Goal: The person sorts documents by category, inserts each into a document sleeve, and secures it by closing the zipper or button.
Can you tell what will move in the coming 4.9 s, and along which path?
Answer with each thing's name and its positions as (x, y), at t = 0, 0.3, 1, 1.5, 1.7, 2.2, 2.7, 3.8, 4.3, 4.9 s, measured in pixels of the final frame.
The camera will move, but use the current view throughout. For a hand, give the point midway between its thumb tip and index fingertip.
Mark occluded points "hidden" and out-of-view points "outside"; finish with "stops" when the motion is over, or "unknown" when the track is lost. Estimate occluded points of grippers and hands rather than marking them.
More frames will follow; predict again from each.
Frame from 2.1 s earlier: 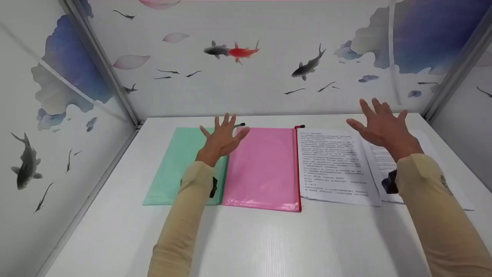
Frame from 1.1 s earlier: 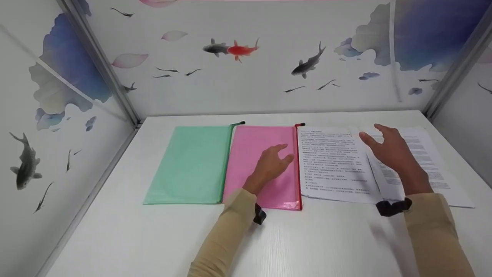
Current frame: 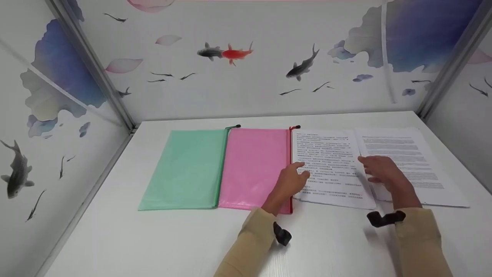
paper stack with Chinese text: (330, 167) (331, 168) (335, 165) (334, 157) (334, 159) (341, 155) stops
left hand: (309, 167) (307, 166) (303, 165) (301, 167) (301, 168) (298, 167) (290, 168) (288, 170) (288, 174) (287, 168)
right hand: (364, 159) (364, 163) (369, 162) (369, 152) (367, 153) (375, 150) stops

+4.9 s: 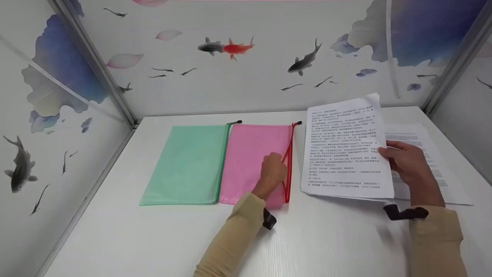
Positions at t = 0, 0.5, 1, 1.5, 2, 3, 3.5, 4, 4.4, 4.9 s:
paper stack with Chinese text: (346, 148) (344, 145) (339, 143) (333, 148) (334, 149) (331, 151) (325, 153) (317, 152) stops
left hand: (289, 164) (284, 158) (281, 152) (282, 149) (286, 152) (293, 159) (293, 159) (291, 155) stops
right hand: (381, 145) (379, 141) (373, 141) (366, 142) (365, 143) (363, 142) (362, 141) (352, 142) (347, 142) (344, 142)

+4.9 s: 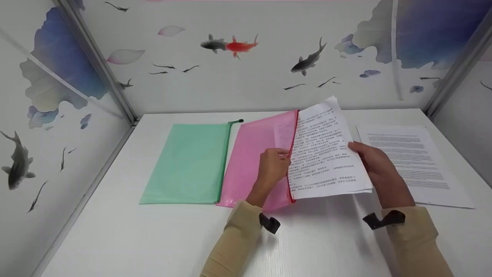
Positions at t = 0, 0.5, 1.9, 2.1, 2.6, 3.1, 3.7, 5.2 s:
paper stack with Chinese text: (317, 152) (313, 152) (306, 150) (305, 150) (302, 151) (298, 151) (281, 141) (268, 155)
right hand: (347, 143) (347, 142) (338, 148) (336, 147) (331, 148) (322, 148) (310, 148) (304, 137)

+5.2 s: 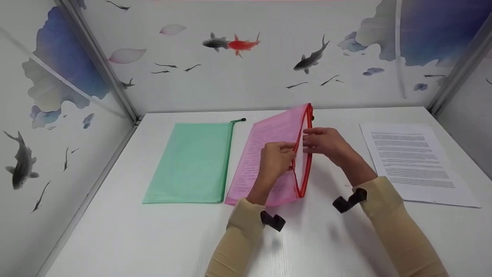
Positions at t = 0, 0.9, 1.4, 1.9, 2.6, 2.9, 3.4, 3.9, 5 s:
left hand: (299, 148) (300, 149) (302, 152) (307, 161) (308, 166) (308, 170) (319, 155) (323, 132) (321, 137)
right hand: (307, 135) (311, 104) (309, 107) (314, 108) (314, 107) (312, 109) (313, 108) (316, 109) (317, 108)

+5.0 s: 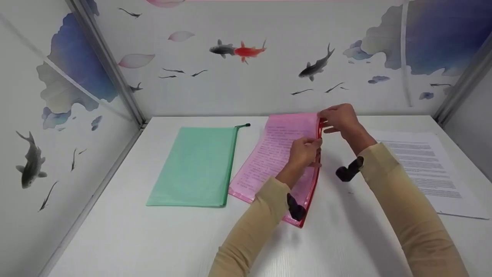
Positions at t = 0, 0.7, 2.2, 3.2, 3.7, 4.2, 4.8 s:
paper stack with Chinese text: (281, 162) (286, 160) (306, 159) (315, 158) (312, 162) (308, 165) (304, 166)
left hand: (325, 143) (325, 158) (328, 204) (315, 240) (310, 241) (304, 220) (262, 184)
right hand: (321, 115) (329, 109) (349, 105) (366, 102) (364, 110) (361, 129) (371, 143)

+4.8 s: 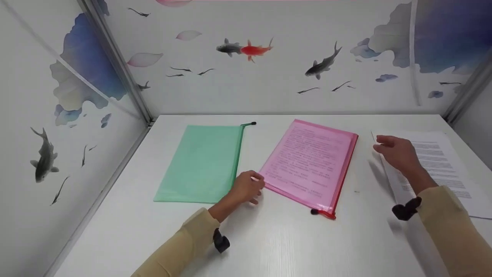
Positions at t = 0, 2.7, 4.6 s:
left hand: (268, 182) (234, 171) (233, 156)

